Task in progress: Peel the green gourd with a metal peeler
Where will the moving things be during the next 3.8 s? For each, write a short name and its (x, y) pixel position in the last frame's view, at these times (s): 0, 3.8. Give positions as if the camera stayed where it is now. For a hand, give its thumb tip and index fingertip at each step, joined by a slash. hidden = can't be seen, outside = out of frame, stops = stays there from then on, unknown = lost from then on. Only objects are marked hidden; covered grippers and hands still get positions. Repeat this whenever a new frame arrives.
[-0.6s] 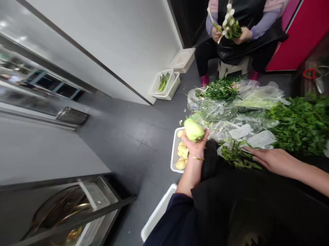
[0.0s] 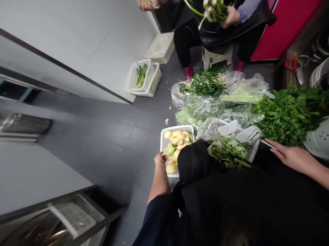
metal peeler: (261, 140) (251, 137)
right hand: (271, 148)/(267, 138) (249, 150)/(241, 142)

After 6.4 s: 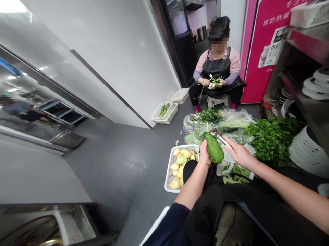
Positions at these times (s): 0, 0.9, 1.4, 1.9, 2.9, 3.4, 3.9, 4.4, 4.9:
large green gourd with stem: (213, 147) (205, 145) (204, 146) (206, 148) (209, 152) (209, 150) (206, 147) (202, 144) (198, 145)
metal peeler: (220, 138) (235, 158) (236, 168) (235, 176) (219, 145) (218, 139) (221, 147) (217, 153) (224, 165)
left hand: (204, 140)/(212, 141) (199, 140)/(204, 142) (196, 141)/(203, 142) unknown
right hand: (224, 147)/(220, 138) (242, 167)/(234, 156) (244, 174)/(236, 166) (240, 175)/(232, 167) (223, 153)/(218, 143) (225, 147)/(220, 140) (229, 156)/(223, 146) (228, 164)/(221, 153) (231, 170)/(222, 160)

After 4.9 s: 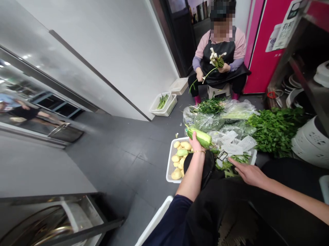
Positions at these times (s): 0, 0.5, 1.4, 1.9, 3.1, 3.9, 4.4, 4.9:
large green gourd with stem: (199, 137) (202, 137) (209, 143) hidden (201, 136) (202, 139) (202, 139) (224, 151)
metal peeler: (226, 158) (227, 146) (218, 132) (221, 138) (228, 149) (229, 156) (238, 163) (235, 140)
left hand: (195, 132)/(194, 132) (195, 132)/(199, 131) (202, 137)/(209, 137) unknown
right hand: (233, 163)/(224, 153) (233, 157)/(226, 146) (222, 138)/(216, 130) (229, 147)/(222, 138) (232, 156)/(224, 145) (236, 158)/(226, 149) (241, 163)/(232, 154) (239, 148)/(234, 138)

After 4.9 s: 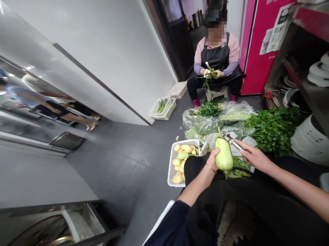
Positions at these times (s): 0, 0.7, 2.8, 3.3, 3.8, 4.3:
large green gourd with stem: (224, 154) (211, 149) (200, 140) (196, 140) (206, 142) (207, 143)
metal peeler: (234, 143) (239, 171) (214, 143) (225, 164) (220, 153) (216, 144)
left hand: (218, 150)/(222, 147) (206, 145)/(208, 142) (197, 138)/(202, 136) (191, 138)/(195, 135) (201, 139)/(211, 139) (199, 139)/(206, 137)
right hand: (238, 150)/(233, 140) (241, 169)/(232, 160) (227, 159)/(220, 147) (229, 169)/(219, 160) unknown

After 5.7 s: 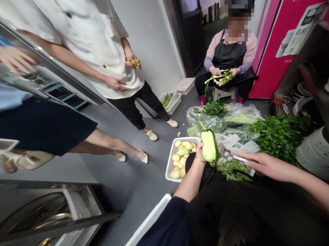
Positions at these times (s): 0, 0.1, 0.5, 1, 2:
metal peeler: (233, 156) (225, 134) (232, 148) (240, 159) (237, 160)
left hand: (203, 143)/(213, 139) (205, 143)/(215, 139) (201, 138)/(213, 139) (206, 139)/(207, 135) (203, 137)/(212, 137)
right hand: (245, 161)/(233, 152) (233, 145)/(226, 135) (242, 158)/(232, 147) (251, 169)/(240, 157) (248, 168)/(236, 157)

